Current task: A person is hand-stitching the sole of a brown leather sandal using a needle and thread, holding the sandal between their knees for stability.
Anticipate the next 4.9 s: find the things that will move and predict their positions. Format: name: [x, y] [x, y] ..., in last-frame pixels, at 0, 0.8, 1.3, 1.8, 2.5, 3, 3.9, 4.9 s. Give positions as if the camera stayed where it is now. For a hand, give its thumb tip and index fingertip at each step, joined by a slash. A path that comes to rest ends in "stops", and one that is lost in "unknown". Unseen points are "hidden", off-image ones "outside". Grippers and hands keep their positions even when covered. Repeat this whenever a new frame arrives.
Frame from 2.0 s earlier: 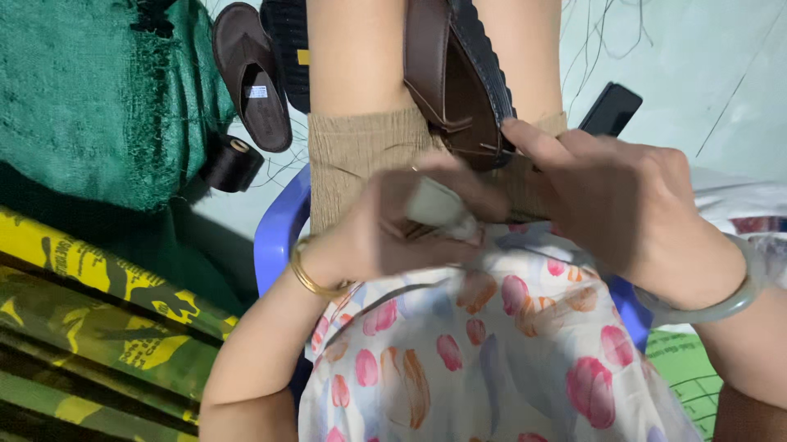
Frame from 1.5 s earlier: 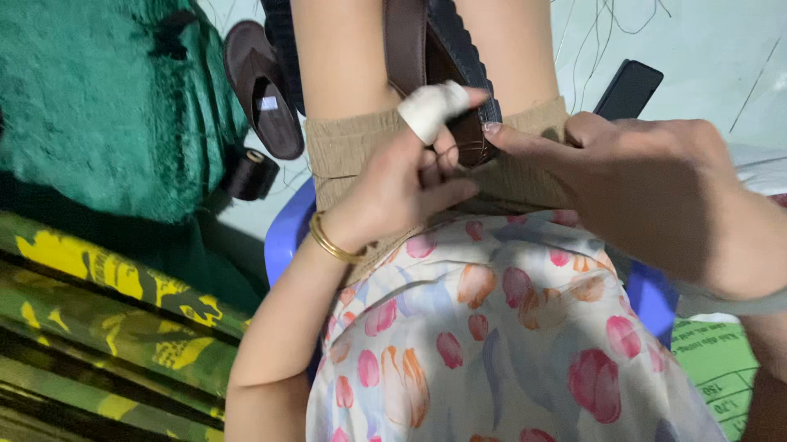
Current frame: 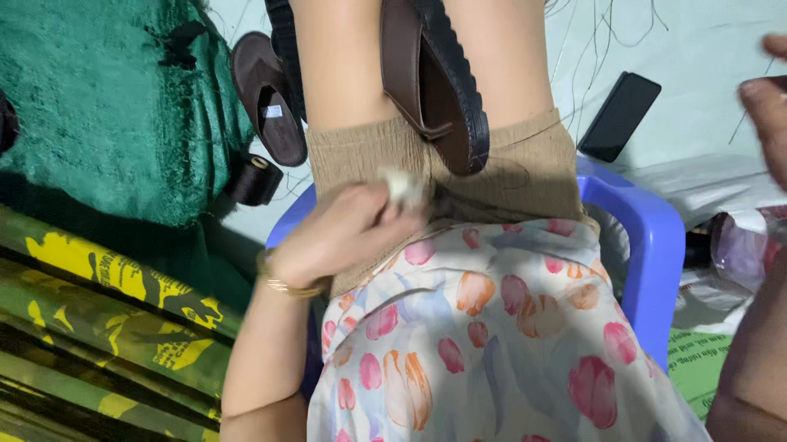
brown leather sandal: [434, 74] [434, 74] [434, 74] [423, 66] [404, 80] [420, 72] [415, 79] [427, 75]
wooden-handled stitching awl: hidden [560, 138] [571, 119] [584, 94] [528, 156] [526, 152] [509, 154] [493, 150]
dark stitching thread: [492, 199] [495, 137] [345, 15] [500, 55] [303, 140] [303, 140] [322, 151] [383, 99]
left hand: [423, 214]/[404, 220] [420, 174]/[412, 158] [246, 12]/outside [463, 175]/[432, 173] [473, 180]/[448, 87] [487, 170]/[474, 91] [439, 148]/[451, 125] [454, 160]/[445, 124]

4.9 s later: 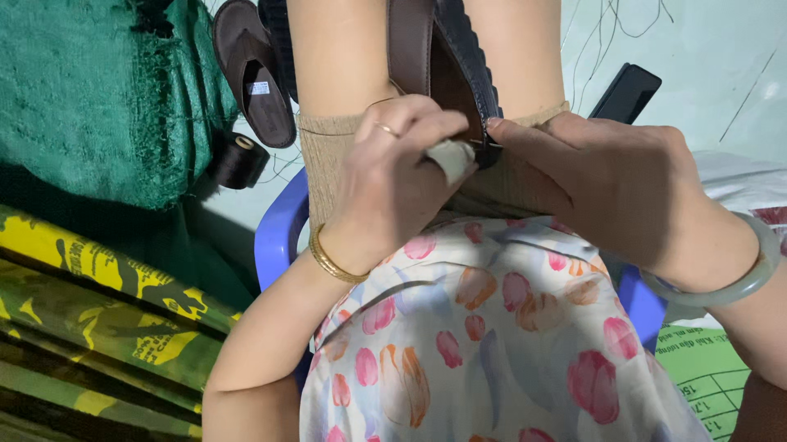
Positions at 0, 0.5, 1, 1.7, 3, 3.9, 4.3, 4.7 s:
wooden-handled stitching awl: [507, 149] [503, 147] [604, 163] [560, 168] [661, 118] [546, 145] stops
dark stitching thread: [393, 88] [339, 132] [532, 147] [379, 83] [507, 125] [394, 142] [322, 127] [322, 127]
left hand: [467, 159]/[462, 121] [460, 159]/[469, 122] [479, 149]/[503, 118] [467, 151]/[442, 139] outside [333, 109]/[314, 60] [492, 172]/[461, 73] [497, 169]/[467, 76]
right hand: [527, 159]/[504, 132] [561, 157]/[510, 120] [669, 177]/[581, 142] [519, 166]/[522, 169] [618, 125]/[598, 166] [562, 167]/[502, 124] [564, 168]/[512, 126] [558, 165]/[520, 121]

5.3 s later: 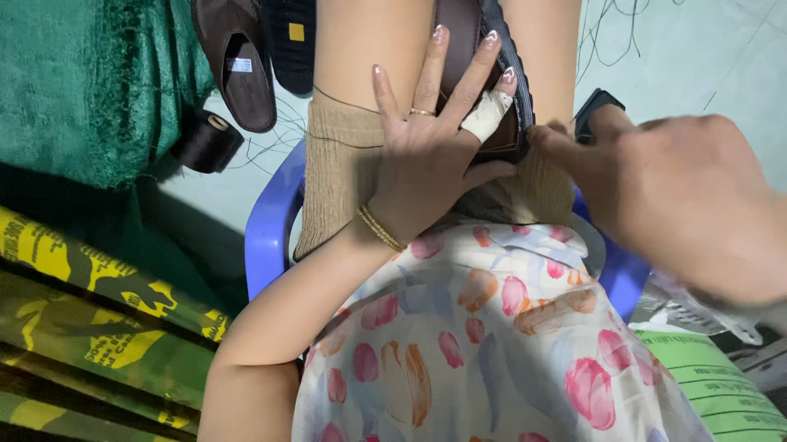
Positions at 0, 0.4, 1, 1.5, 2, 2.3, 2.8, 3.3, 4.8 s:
brown leather sandal: [482, 64] [478, 53] [487, 47] [491, 47] [505, 52] [503, 56] [510, 39] [495, 39] [495, 39]
wooden-handled stitching awl: [560, 148] [550, 142] [566, 157] [613, 178] [657, 198] [685, 166] [612, 169] [610, 170] [636, 136]
dark stitching thread: [347, 117] [347, 117] [359, 137] [349, 160] [561, 154] [446, 113] [412, 83] [410, 96] [390, 89]
left hand: [511, 177]/[512, 80] [506, 171]/[509, 82] [496, 199]/[504, 202] [499, 166]/[519, 103] [498, 126]/[535, 97] [406, 78]/[378, 39] [515, 154]/[498, 142] [498, 180]/[491, 167] outside
right hand: [598, 169]/[558, 140] [552, 161]/[551, 151] [569, 167]/[542, 128] [611, 171]/[536, 127] [681, 220]/[635, 172] [640, 169]/[631, 175] [594, 133]/[574, 146] [602, 131]/[564, 138] [595, 130]/[606, 104]

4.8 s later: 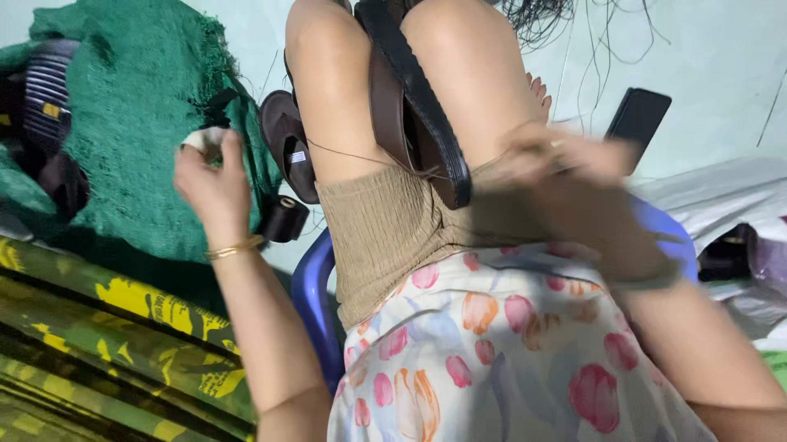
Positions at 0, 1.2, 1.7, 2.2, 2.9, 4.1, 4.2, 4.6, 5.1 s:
brown leather sandal: [416, 108] [483, 136] [485, 133] [433, 229] [410, 136] [422, 143] [423, 141] [417, 138] [413, 146]
wooden-handled stitching awl: [551, 160] [615, 183] [613, 183] [485, 300] [548, 212] [507, 205] [506, 205] [470, 196] [475, 203]
dark stitching thread: [375, 161] hidden hidden [508, 258] [403, 219] [332, 226] [332, 226] [332, 226] [343, 223]
left hand: [238, 129]/[241, 133] [568, 181]/[505, 171] [552, 156]/[484, 162] [429, 284]/[434, 259] [269, 241]/[275, 221] [458, 234]/[433, 163] [460, 227]/[435, 160] [461, 207]/[433, 155] [414, 247]/[431, 213]
right hand: [512, 163]/[517, 140] [623, 118]/[581, 120] [612, 128]/[581, 152] [463, 299]/[464, 281] [515, 231]/[507, 221] [533, 222]/[473, 197] [532, 220]/[470, 197] [482, 205]/[463, 194] [495, 206]/[464, 182]

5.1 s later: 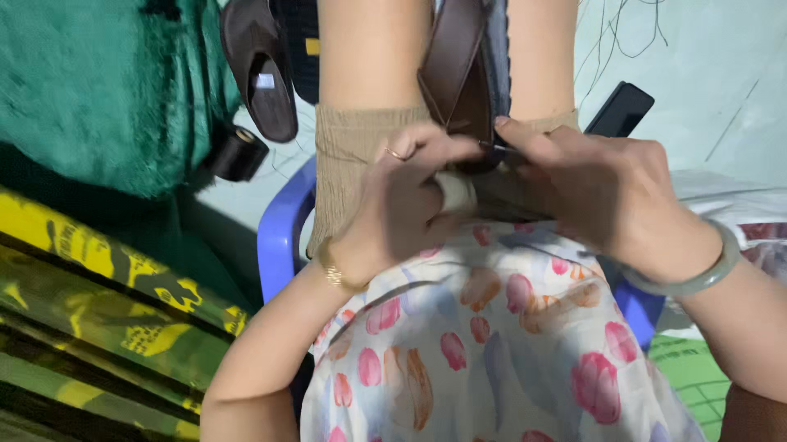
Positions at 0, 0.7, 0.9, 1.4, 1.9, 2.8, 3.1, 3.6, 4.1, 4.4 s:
brown leather sandal: [467, 68] [472, 70] [474, 72] [469, 76] [469, 76] [464, 84] [464, 86] [465, 83] [465, 83] [476, 72]
wooden-handled stitching awl: [516, 155] [584, 163] [603, 165] [577, 160] [549, 155] [566, 180] [583, 182] [554, 175] [560, 186] [605, 180]
dark stitching thread: [350, 155] [469, 148] [510, 153] [502, 158] [472, 148] [505, 164] [508, 166] [475, 147] [464, 138] [517, 137]
left hand: [445, 194]/[473, 156] [476, 175]/[494, 115] [483, 149]/[488, 121] [463, 143]/[449, 154] [447, 182]/[435, 175] [472, 150]/[443, 151] [474, 144]/[438, 156] [446, 131]/[413, 151] [437, 164]/[426, 162] [478, 162]/[471, 134]
right hand: [537, 162]/[511, 127] [595, 196]/[513, 142] [606, 211]/[546, 161] [565, 207]/[548, 149] [513, 148]/[514, 158] [521, 181]/[537, 188] [541, 192]/[557, 195] [518, 166]/[528, 191] [545, 168]/[515, 171] [574, 163]/[578, 112]

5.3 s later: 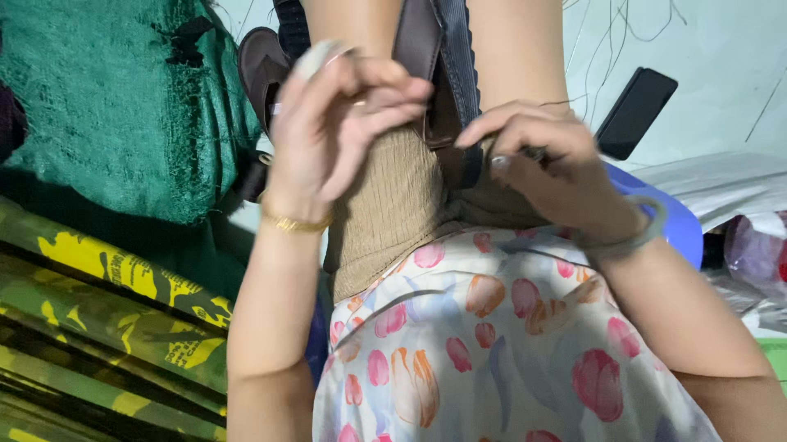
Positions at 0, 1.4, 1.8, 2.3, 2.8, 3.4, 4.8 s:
brown leather sandal: [440, 76] [442, 92] [443, 88] [443, 84] [429, 86] [441, 91] [440, 95]
wooden-handled stitching awl: [536, 155] [520, 164] [492, 156] [474, 155] [488, 153] [496, 155] [487, 155]
dark stitching thread: [535, 106] [367, 155] [369, 154] [363, 153] [321, 161] [396, 158] [408, 156]
left hand: [354, 63]/[358, 93] [474, 184]/[443, 191] [461, 183]/[452, 187] [457, 182]/[453, 185] [432, 187]/[434, 180] [368, 153]/[367, 120] [385, 141]/[388, 123]
right hand: [493, 150]/[503, 175] [543, 166]/[486, 146] [539, 158]/[502, 151] [492, 167]/[453, 124] [534, 154]/[474, 121] [505, 156]/[483, 133] [504, 155]/[481, 132]

